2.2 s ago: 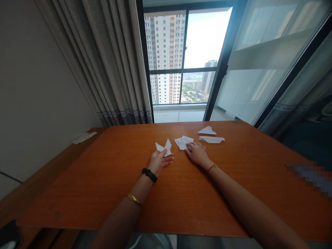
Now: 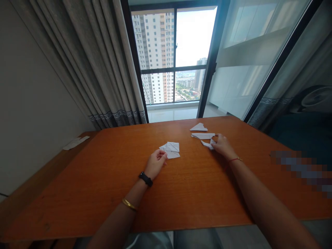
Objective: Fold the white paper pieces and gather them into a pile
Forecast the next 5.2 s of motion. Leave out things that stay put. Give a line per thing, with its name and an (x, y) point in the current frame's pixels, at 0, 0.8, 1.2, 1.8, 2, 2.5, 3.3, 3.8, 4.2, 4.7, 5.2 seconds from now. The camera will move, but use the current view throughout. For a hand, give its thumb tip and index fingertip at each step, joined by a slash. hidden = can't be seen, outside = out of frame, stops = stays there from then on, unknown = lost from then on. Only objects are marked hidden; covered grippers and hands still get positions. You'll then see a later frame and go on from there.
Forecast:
white square folded papers: (172, 149) (168, 149) (160, 150) (153, 150) (156, 152) (160, 152) (165, 156) (153, 151) (157, 150) (165, 152) (166, 153)
left hand: (168, 154)/(166, 156) (165, 151)/(162, 153) (157, 148)/(160, 147) (151, 149)/(150, 147) (154, 149)/(154, 147) (159, 150)/(159, 148) (164, 150)/(166, 149) (149, 147)/(150, 146) (154, 147)/(153, 147) (162, 151)/(159, 148) (164, 150)/(164, 149)

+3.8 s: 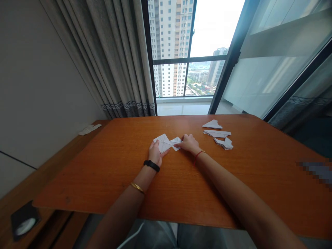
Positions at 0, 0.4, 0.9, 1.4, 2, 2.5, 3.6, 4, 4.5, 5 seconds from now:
white square folded papers: (163, 143) (167, 143) (177, 146) (178, 147) (178, 147) (177, 147) (179, 147) (179, 148) (183, 151) (242, 159)
left hand: (159, 139)/(160, 138) (164, 140)/(163, 140) (172, 144)/(169, 141) (175, 144)/(174, 142) (172, 151)/(174, 148) (173, 149)/(173, 142) (173, 149)/(175, 146) (173, 151)/(173, 153) (180, 153)/(181, 152) (182, 154)/(183, 153)
right hand: (175, 145)/(183, 141) (186, 157)/(189, 148) (182, 145)/(181, 145) (181, 146)/(184, 141) (181, 150)/(181, 148) (179, 152)/(179, 148) (179, 148)/(180, 150) (179, 149)/(181, 151) (182, 147)/(183, 150) (238, 156)/(246, 160)

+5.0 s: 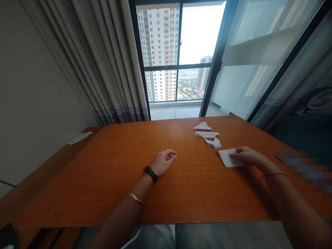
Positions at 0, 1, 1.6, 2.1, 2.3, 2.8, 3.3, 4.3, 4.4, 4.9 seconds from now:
left hand: (176, 157)/(177, 155) (177, 161)/(175, 164) (175, 161)/(174, 164) (175, 162)/(174, 164) (176, 162)/(174, 164) stops
right hand: (227, 155)/(234, 158) (178, 162)/(177, 163) (177, 162)/(176, 163) (177, 161)/(177, 163) stops

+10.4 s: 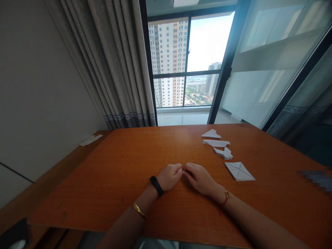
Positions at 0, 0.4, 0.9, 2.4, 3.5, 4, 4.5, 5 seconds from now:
left hand: (181, 170)/(179, 176) (182, 169)/(179, 177) (182, 169)/(180, 177) (186, 173)/(185, 176) (186, 175)/(186, 179) (187, 173)/(188, 180) (187, 172)/(187, 180) (187, 170)/(184, 180)

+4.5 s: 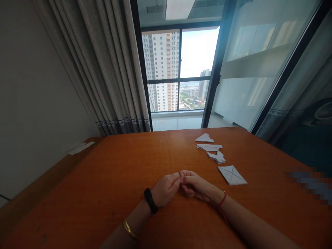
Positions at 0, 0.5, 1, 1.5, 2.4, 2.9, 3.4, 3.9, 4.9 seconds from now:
white butterfly-shaped folded papers: (217, 157) (217, 157) (217, 157) (217, 157) (217, 157) (217, 157) (214, 157) (211, 157) (182, 179)
white boat-shaped folded papers: (209, 147) (209, 147) (209, 147) (209, 147) (209, 147) (209, 147) (209, 147) (206, 150) (170, 169)
left hand: (181, 179)/(182, 188) (181, 178)/(179, 188) (178, 179)/(177, 186) (181, 177)/(178, 184) (181, 177)/(179, 190) (179, 179)/(178, 189) (181, 179)/(180, 183) (182, 180)/(182, 175) (179, 176)/(164, 151)
right hand: (180, 182)/(185, 181) (179, 181)/(185, 183) (178, 179)/(177, 191) (178, 176)/(178, 189) (179, 178)/(178, 190) (178, 178)/(177, 192) (208, 151)/(212, 143) (198, 151)/(200, 146) (177, 167)/(173, 152)

